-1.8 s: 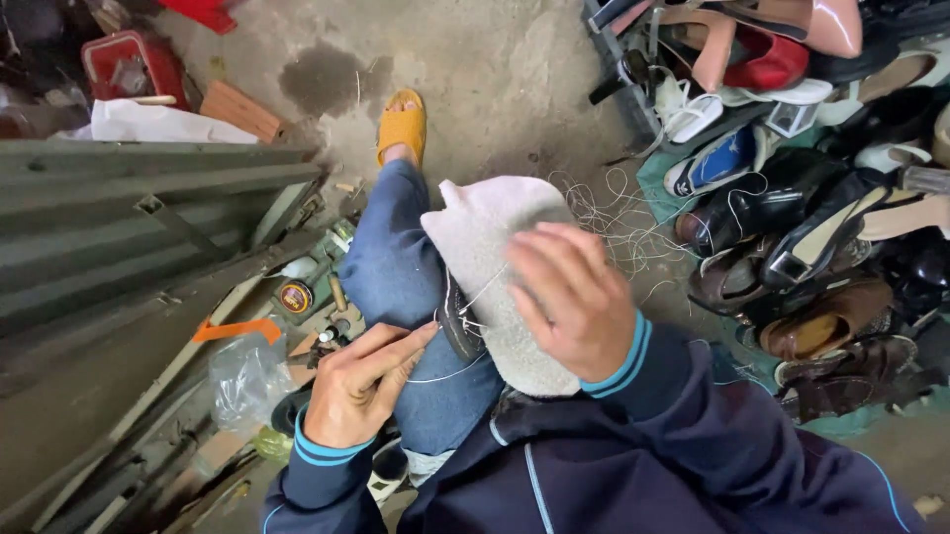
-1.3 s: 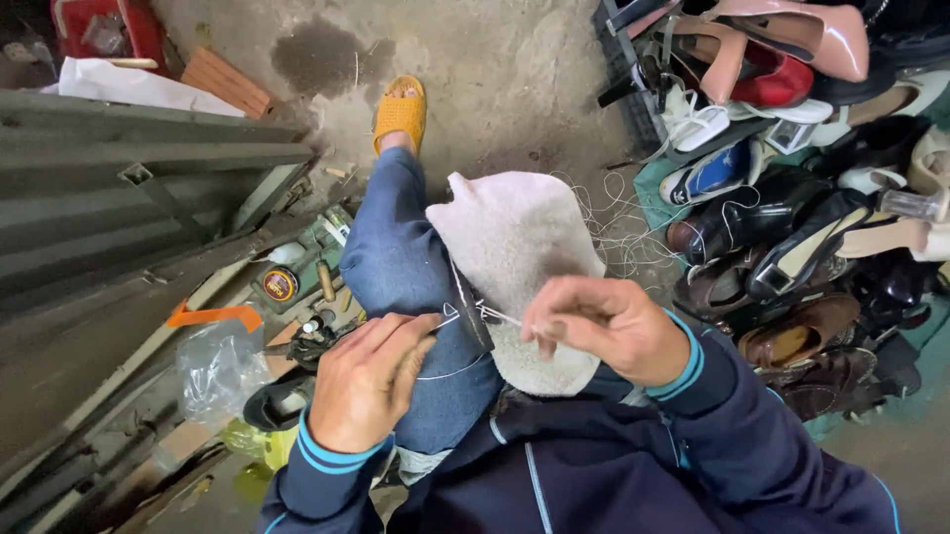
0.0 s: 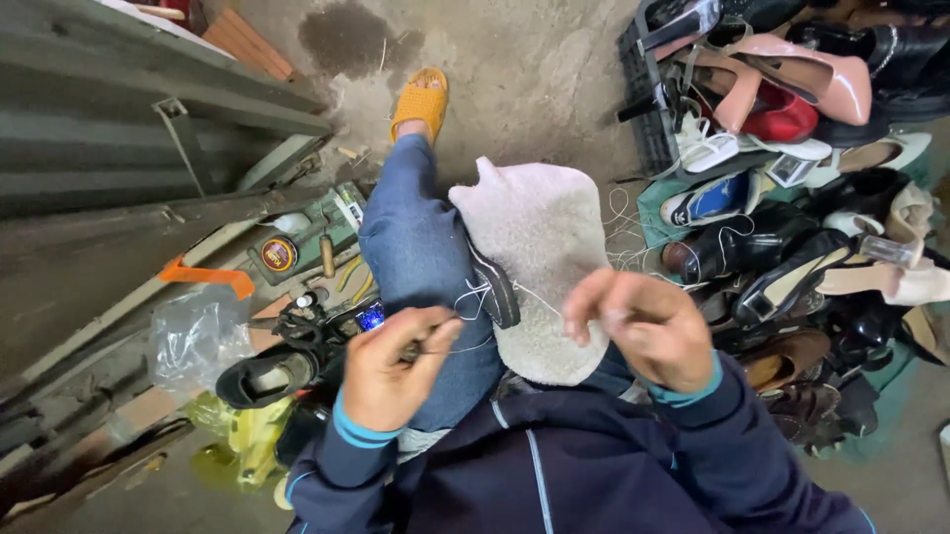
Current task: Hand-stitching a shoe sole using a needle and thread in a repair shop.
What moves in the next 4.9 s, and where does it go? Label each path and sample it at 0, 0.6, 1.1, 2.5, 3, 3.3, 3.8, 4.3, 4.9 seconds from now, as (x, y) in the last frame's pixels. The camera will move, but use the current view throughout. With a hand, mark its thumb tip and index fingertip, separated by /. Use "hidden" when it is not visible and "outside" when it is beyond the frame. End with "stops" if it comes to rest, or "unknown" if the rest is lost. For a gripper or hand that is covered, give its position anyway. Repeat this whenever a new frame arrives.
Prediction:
black shoe with white-stitched sole: (494, 288) (500, 282) (521, 273) (527, 267) (528, 263) (542, 262) (540, 256) (522, 272) (476, 290)
white thread: (531, 294) (474, 289) (495, 312) (609, 258) (549, 258) (532, 256) (557, 252) (501, 263) (532, 272)
wooden-handled stitching awl: (416, 350) (475, 319) (404, 404) (548, 338) (538, 297) hidden hidden hidden (441, 278)
left hand: (457, 328)/(451, 329) (471, 295)/(464, 310) (448, 401)/(443, 396) (533, 303)/(546, 272) (524, 294)/(539, 264) (501, 289)/(512, 261) (523, 292)/(543, 258) (458, 301)/(495, 268) (416, 294)/(440, 275)
right hand: (608, 335)/(600, 323) (515, 309)/(523, 289) (562, 290)/(566, 278) (724, 229)/(706, 272) (554, 293)/(589, 298) (574, 275)/(600, 288) (573, 271)/(604, 286) (526, 285)/(562, 299) (602, 255)/(589, 268)

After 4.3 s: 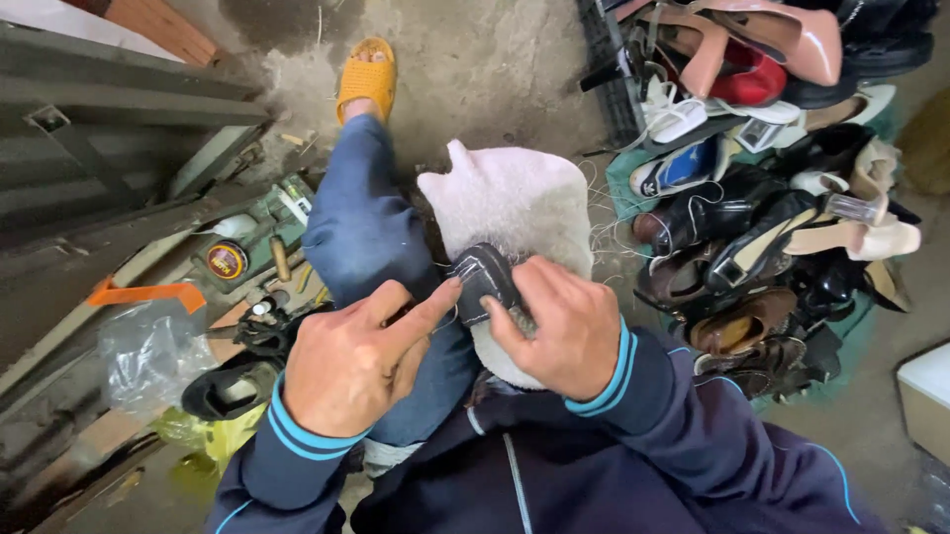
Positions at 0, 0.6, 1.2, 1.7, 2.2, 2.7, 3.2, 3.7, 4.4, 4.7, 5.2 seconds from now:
black shoe with white-stitched sole: (484, 282) (435, 305) (425, 305) (398, 307) (395, 307) (417, 311) (419, 307) (417, 307) (416, 309) (414, 308) (426, 304)
white thread: (460, 273) (492, 283) (475, 261) (419, 284) (400, 290) (394, 287) (406, 278) (419, 299) (408, 277) (412, 270) (423, 268)
left hand: (417, 318)/(453, 281) (369, 316)/(393, 294) (360, 311)/(377, 294) (357, 313)/(375, 296) (351, 314)/(370, 294) (352, 316)/(372, 296) (353, 316)/(370, 295) (353, 314)/(371, 293) (357, 313)/(376, 294) (358, 312)/(380, 295) (369, 308)/(391, 289)
right hand: (490, 294)/(530, 307) (569, 258)/(556, 273) (555, 218)/(569, 224) (415, 308)/(413, 310) (415, 309)/(412, 296) (372, 251)/(373, 255) (391, 238)/(389, 236) (454, 317)/(450, 319) (428, 294)/(409, 273) (434, 304)/(415, 269) (451, 300)/(428, 285)

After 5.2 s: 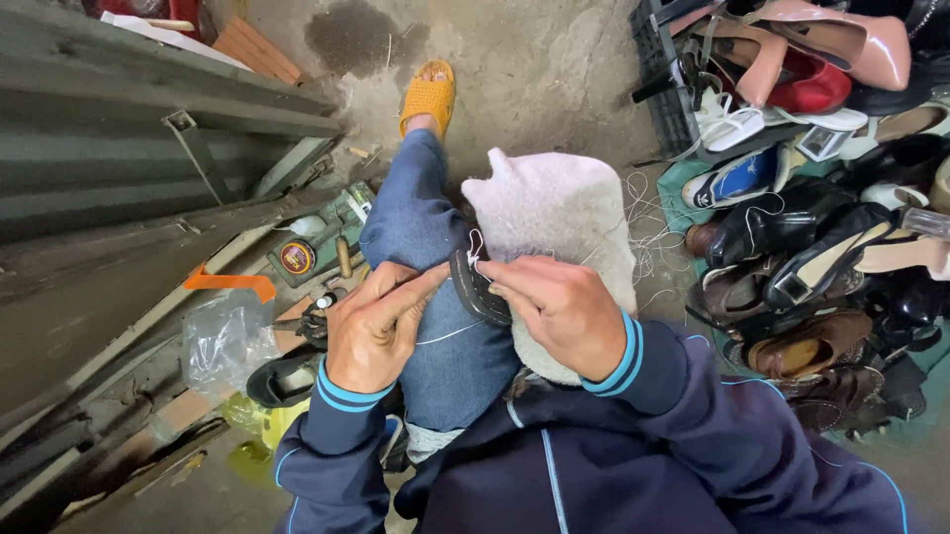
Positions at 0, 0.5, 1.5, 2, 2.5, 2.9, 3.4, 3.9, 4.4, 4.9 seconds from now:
black shoe with white-stitched sole: (477, 286) (496, 288) (489, 281) (526, 262) (527, 271) (525, 275) (528, 274) (542, 255) stops
white thread: (475, 252) (496, 262) (475, 289) (510, 256) (430, 308) (470, 281) (449, 290) (555, 261) (566, 264) (571, 254)
wooden-handled stitching awl: (442, 284) (446, 289) (444, 352) (517, 282) (280, 418) (353, 360) (331, 381) (545, 338) (549, 341) (560, 333)
left hand: (424, 287)/(445, 270) (471, 294)/(441, 296) (480, 323)/(476, 327) (505, 271)/(502, 267) (311, 404)/(308, 398) (376, 344)/(355, 324) (356, 355)/(357, 333) (538, 308)/(552, 286) (549, 308)/(566, 280) (552, 303)/(574, 274)
right hand: (499, 283)/(479, 268) (538, 278)/(507, 274) (495, 314)/(510, 250) (550, 277)/(551, 251) (554, 276)/(565, 253) (544, 283)/(554, 264) (554, 277)/(566, 264) (586, 262)/(595, 266) (691, 193)/(684, 218) (579, 298)/(602, 226)

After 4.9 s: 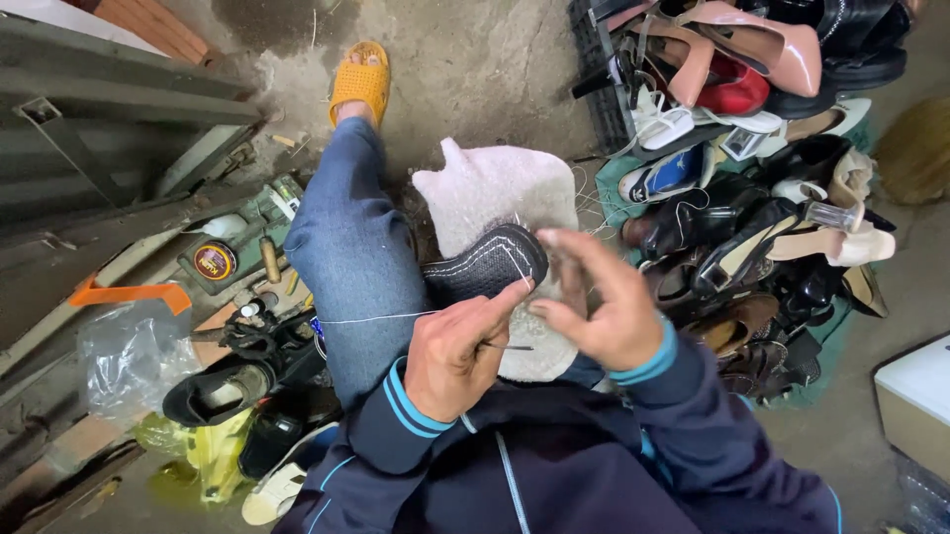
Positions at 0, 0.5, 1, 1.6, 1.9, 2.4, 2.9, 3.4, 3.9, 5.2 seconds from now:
black shoe with white-stitched sole: (491, 266) (501, 257) (504, 252) (501, 258) (468, 262) (431, 287) (437, 293) (436, 289) (440, 291) (456, 291)
white thread: (518, 264) (485, 261) (510, 249) (499, 249) (450, 260) (479, 274) (450, 268) (445, 252) (452, 268) (442, 309)
wooden-handled stitching awl: (509, 347) (455, 312) hidden hidden hidden hidden hidden hidden (411, 280) (395, 390)
left hand: (500, 315)/(522, 286) (470, 303)/(474, 255) (482, 300)/(494, 264) (461, 306)/(487, 263) (401, 298)/(438, 262) (365, 304)/(395, 275) (366, 299)/(400, 275) (375, 297)/(407, 280) (393, 298)/(407, 284) (438, 364)/(443, 360)
right hand: (526, 308)/(548, 233) (542, 261)/(546, 257) (534, 263)/(537, 261) (523, 272)/(537, 267) (480, 281)/(502, 276) (555, 261)/(551, 279) (478, 279)/(478, 282) (491, 257)/(474, 250) (492, 286)/(461, 266) (463, 322)/(466, 251)

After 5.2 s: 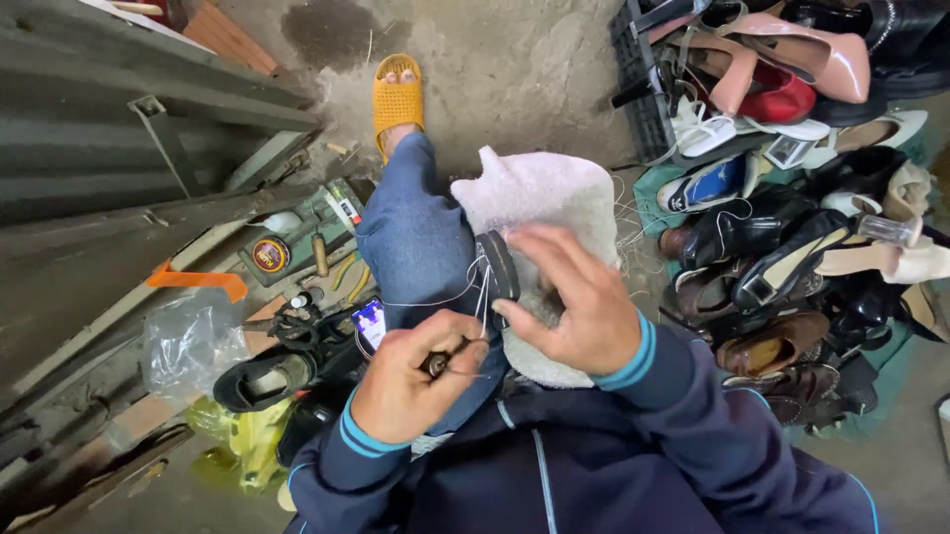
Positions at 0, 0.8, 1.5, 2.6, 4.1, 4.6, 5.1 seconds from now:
black shoe with white-stitched sole: (497, 271) (516, 265) (505, 266) (521, 256) (506, 261) (470, 272) (476, 275)
white thread: (482, 291) (443, 290) (464, 258) (514, 251) (494, 245) (473, 250) (497, 271)
wooden-handled stitching awl: (436, 363) (337, 384) (452, 323) (476, 298) hidden hidden (463, 261)
left hand: (477, 342)/(482, 338) (388, 373)/(385, 372) (442, 295)/(415, 251) (491, 286)/(498, 249) (474, 288)/(497, 253) (414, 293)/(445, 269) (429, 287)/(453, 270)
right hand: (503, 302)/(509, 234) (537, 272)/(537, 224) (523, 275)/(523, 233) (535, 275)/(562, 272) (507, 276)/(547, 289) (607, 228)/(624, 240) (518, 294)/(504, 297)

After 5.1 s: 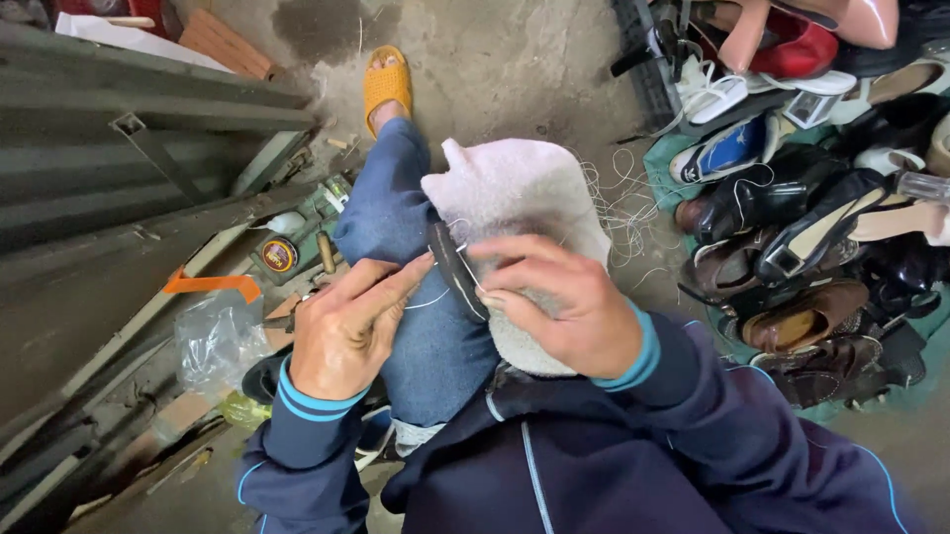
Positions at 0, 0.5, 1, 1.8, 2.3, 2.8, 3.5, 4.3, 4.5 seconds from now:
black shoe with white-stitched sole: (454, 270) (458, 272) (458, 272) (460, 253) (463, 250) (473, 250) stops
white thread: (468, 267) (464, 259) (410, 282) (449, 263) (465, 259) (466, 235) (381, 287) (403, 279) (409, 254)
wooden-handled stitching awl: (439, 257) (433, 267) (344, 325) (417, 350) (437, 324) (472, 262) (230, 381) (278, 357) (297, 347)
left hand: (407, 286)/(430, 267) (441, 284)/(433, 259) (388, 321)/(335, 321) (445, 328)/(452, 322) (468, 300)/(464, 303) (445, 240)/(451, 233) (247, 373)/(242, 378) (331, 341)/(346, 327) (323, 317)/(292, 274)
right hand: (491, 289)/(477, 293) (486, 263)/(459, 237) (501, 267)/(478, 265) (467, 281)/(465, 216) (478, 280)/(472, 215) (486, 271)/(479, 206) (500, 260)/(495, 194) (500, 260)/(501, 200) (499, 259)/(502, 228)

